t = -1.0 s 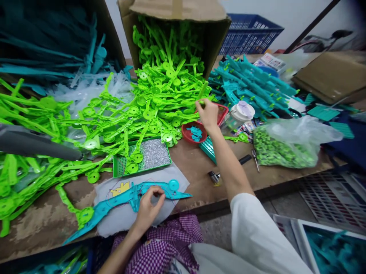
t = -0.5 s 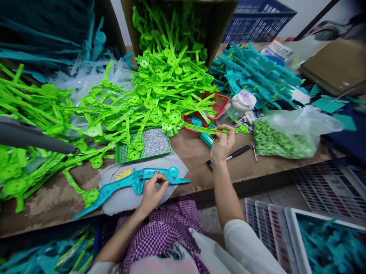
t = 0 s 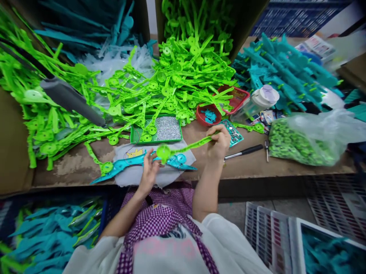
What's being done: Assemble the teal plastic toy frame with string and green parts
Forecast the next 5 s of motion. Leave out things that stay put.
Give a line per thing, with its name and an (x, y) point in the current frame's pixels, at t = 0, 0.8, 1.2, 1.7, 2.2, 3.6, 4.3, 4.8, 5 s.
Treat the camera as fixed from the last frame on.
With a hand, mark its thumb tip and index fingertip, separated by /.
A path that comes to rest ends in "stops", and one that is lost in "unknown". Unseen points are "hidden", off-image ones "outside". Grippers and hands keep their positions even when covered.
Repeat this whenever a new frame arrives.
teal bow-shaped toy frame: (139, 161) (139, 159) (140, 159) (141, 159) (139, 158) (141, 163) (141, 164) (131, 165) (102, 174)
left hand: (157, 162)/(156, 150) (167, 163)/(172, 152) (168, 163)/(170, 152) (170, 161)/(172, 154) (168, 157)/(168, 158) (105, 176)/(103, 171) (126, 152)/(130, 155) (131, 185)/(130, 174) (104, 187)/(99, 175)
right hand: (209, 130)/(208, 131) (183, 145)/(188, 151) (186, 147)/(191, 156) (176, 170)/(178, 170) (211, 168)/(212, 171) (137, 150)/(144, 156) (125, 135)/(135, 142) (100, 148)/(106, 146) (87, 175)/(98, 176)

